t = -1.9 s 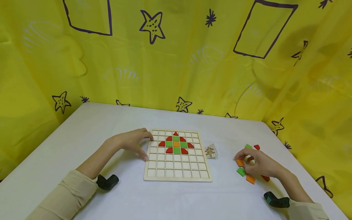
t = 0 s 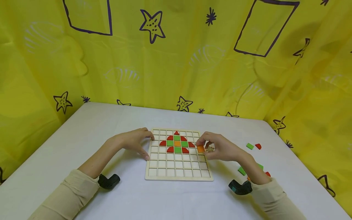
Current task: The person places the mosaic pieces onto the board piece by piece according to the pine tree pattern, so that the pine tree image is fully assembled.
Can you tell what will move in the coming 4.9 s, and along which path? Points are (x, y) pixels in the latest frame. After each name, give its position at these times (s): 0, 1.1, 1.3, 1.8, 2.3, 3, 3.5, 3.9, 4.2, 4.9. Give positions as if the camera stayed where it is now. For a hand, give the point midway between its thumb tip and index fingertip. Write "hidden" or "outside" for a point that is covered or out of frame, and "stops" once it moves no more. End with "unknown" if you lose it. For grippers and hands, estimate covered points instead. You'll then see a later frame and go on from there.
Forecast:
orange square tile: (201, 149) (179, 157) stops
right hand: (204, 151) (182, 158) (181, 159) (182, 159) (200, 151) (226, 146) (241, 142) (250, 141) (253, 142) (252, 147)

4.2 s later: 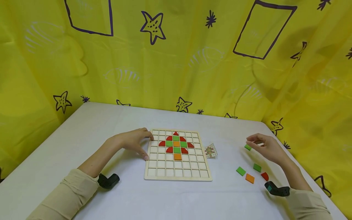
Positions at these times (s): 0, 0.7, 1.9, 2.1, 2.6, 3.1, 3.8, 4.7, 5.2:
green square tile: (248, 147) (248, 146) (245, 147) (242, 146) (233, 146) (223, 146) (209, 150) (191, 156) (186, 157)
right hand: (251, 143) (250, 148) (248, 148) (246, 148) (236, 148) (227, 149) (213, 152) (194, 158) (189, 159)

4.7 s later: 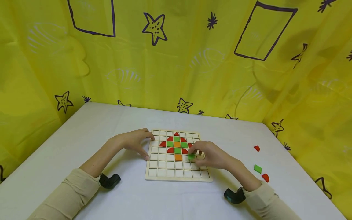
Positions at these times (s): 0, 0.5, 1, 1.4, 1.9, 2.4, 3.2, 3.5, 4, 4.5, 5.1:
green square tile: (242, 172) (242, 172) (242, 172) (242, 172) (242, 172) (242, 172) (242, 172) (241, 172) (239, 170) (234, 169) (226, 166)
right hand: (195, 159) (190, 159) (185, 163) (192, 163) (209, 164) (224, 161) (241, 172) (242, 174) (240, 173) (236, 171) (230, 170)

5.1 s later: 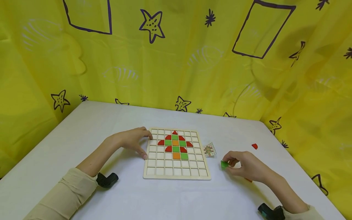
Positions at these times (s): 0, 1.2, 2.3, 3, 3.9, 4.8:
green square tile: (224, 164) (193, 158) (173, 156) (169, 155) stops
right hand: (228, 168) (197, 161) (176, 159) (171, 158) (186, 155) (224, 132)

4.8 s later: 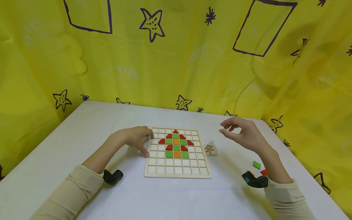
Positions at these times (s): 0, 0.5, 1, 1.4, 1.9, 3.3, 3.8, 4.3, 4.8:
red quarter-circle tile: (256, 144) (256, 144) (256, 144) (256, 144) (256, 144) (257, 141) (251, 134) (233, 136) (212, 145)
right hand: (225, 131) (246, 125) (257, 129) (260, 135) (258, 144) (258, 140) (253, 132) (233, 136) (213, 145)

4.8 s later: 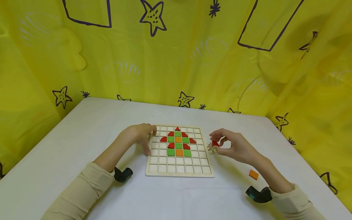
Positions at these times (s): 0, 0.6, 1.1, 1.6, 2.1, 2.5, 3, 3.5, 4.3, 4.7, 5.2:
red quarter-circle tile: (215, 144) (202, 151) (196, 153) stops
right hand: (216, 144) (201, 151) (195, 153) (195, 154) (211, 154) (223, 156) (245, 154) (260, 159) (266, 168) (267, 171) (265, 172)

